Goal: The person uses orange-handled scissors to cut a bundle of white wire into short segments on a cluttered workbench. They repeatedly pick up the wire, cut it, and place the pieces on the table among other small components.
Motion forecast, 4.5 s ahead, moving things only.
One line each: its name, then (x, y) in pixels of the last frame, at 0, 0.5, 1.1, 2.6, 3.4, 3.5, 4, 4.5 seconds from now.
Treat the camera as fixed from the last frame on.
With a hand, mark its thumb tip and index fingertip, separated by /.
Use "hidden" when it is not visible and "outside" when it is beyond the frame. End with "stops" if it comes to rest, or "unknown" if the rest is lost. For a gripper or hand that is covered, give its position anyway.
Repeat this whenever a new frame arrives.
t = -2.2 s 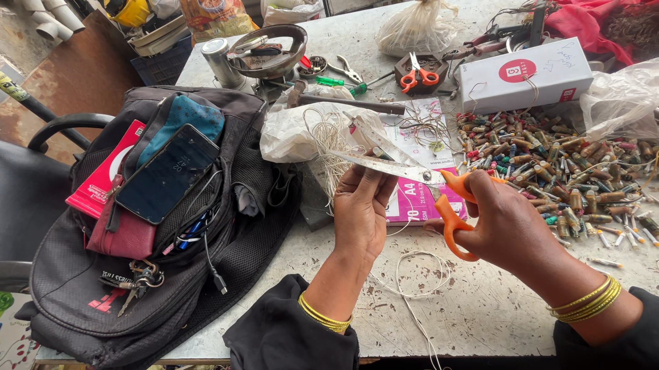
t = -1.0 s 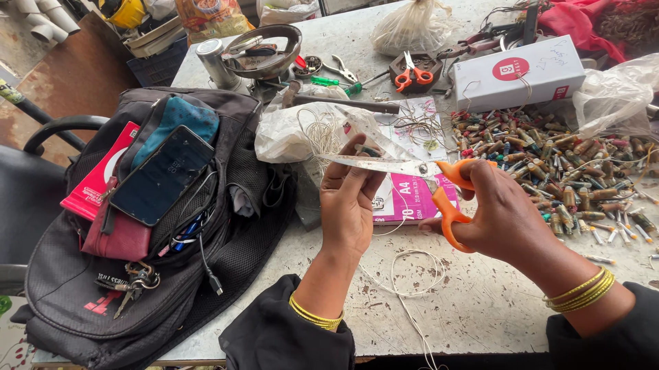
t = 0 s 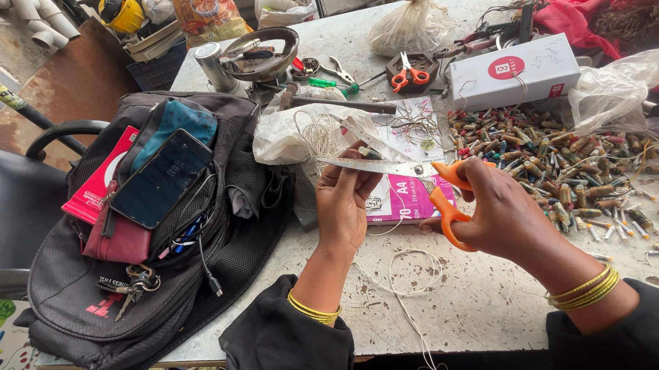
left hand: (350, 158)/(361, 147) (348, 155)/(359, 155) (358, 161)/(368, 158) (350, 158)/(352, 144) (356, 161)/(356, 146) (355, 161)/(355, 146) (359, 161)/(357, 142) (369, 166)/(359, 142)
right hand: (428, 216)/(458, 181) (438, 208)/(460, 179) (447, 211)/(466, 188) (444, 211)/(466, 185) (440, 209)/(468, 188) (441, 211)/(467, 189) (441, 213)/(463, 194) (423, 220)/(453, 193)

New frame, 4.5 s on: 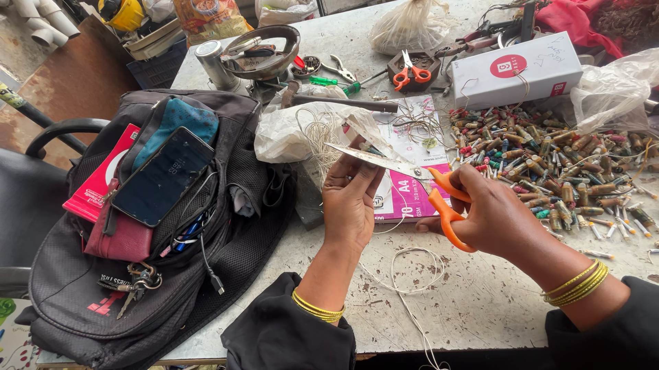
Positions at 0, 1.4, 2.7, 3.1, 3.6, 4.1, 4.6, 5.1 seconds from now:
large orange-handled scissors: (418, 172) (425, 170) (423, 167) (424, 169) (425, 171) (418, 173) (448, 149) (475, 158)
small teal cylindrical component: (369, 149) (388, 154) (379, 153) (380, 155) (383, 156) (378, 155) (361, 150) (391, 159)
left hand: (372, 164)/(361, 141) (390, 170)/(385, 151) (370, 160)/(370, 145) (367, 158)/(367, 147) (370, 159)/(371, 150) (365, 159)/(366, 150) (348, 151)/(350, 138) (381, 164)/(384, 143)
right hand: (426, 219)/(455, 191) (420, 227)/(445, 175) (430, 213)/(453, 177) (427, 217)/(453, 177) (428, 218)/(455, 185) (434, 206)/(450, 198) (449, 192)/(469, 171) (509, 194)/(531, 170)

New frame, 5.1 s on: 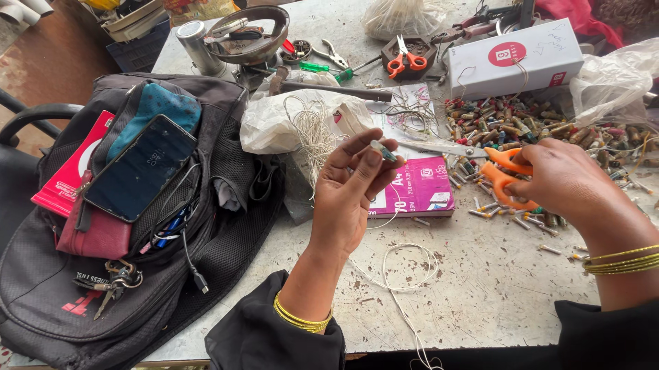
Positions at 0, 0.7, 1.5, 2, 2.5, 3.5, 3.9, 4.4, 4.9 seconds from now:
large orange-handled scissors: (471, 152) (471, 142) (471, 142) (471, 155) (467, 157) (428, 163) (428, 162) (420, 175) (422, 166)
small teal cylindrical component: (384, 152) (449, 196) (440, 183) (395, 153) (369, 145) (334, 134) (335, 133) (368, 138) (379, 141)
left hand: (373, 158)/(377, 135) (431, 199)/(443, 190) (421, 187)/(431, 178) (384, 166)/(385, 156) (358, 158)/(362, 144) (329, 143)/(331, 132) (330, 146)/(332, 133) (360, 152)/(364, 139) (378, 154)/(378, 142)
right hand: (504, 189)/(526, 165) (462, 201)/(452, 181) (461, 182)/(443, 183) (481, 164)/(486, 150) (526, 187)/(514, 159) (475, 208)/(437, 187) (453, 225)/(436, 195) (426, 235)/(431, 195) (432, 222)/(432, 195)

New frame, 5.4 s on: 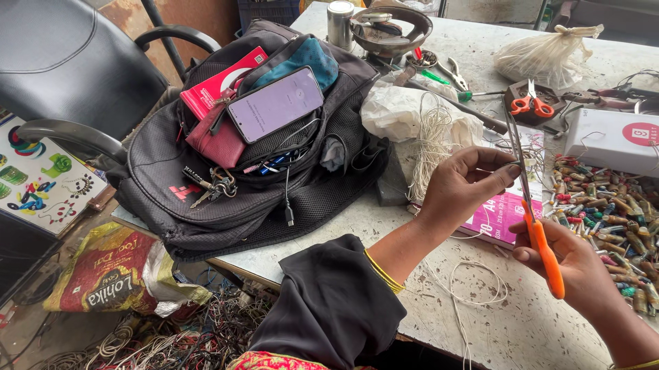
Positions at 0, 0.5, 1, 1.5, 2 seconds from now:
large orange-handled scissors: (526, 197) (552, 184) (551, 184) (560, 185) (561, 188)
small teal cylindrical component: (516, 163) (542, 148) (535, 151) (546, 149) (544, 151)
left hand: (513, 175)/(512, 164) (361, 106)/(320, 69) (313, 112)/(284, 65) (287, 112)/(280, 63) (297, 109)/(292, 66)
right hand: (516, 254)/(515, 231) (532, 232)/(534, 219) (531, 236)/(536, 220) (536, 234)/(545, 219) (534, 235)/(544, 219)

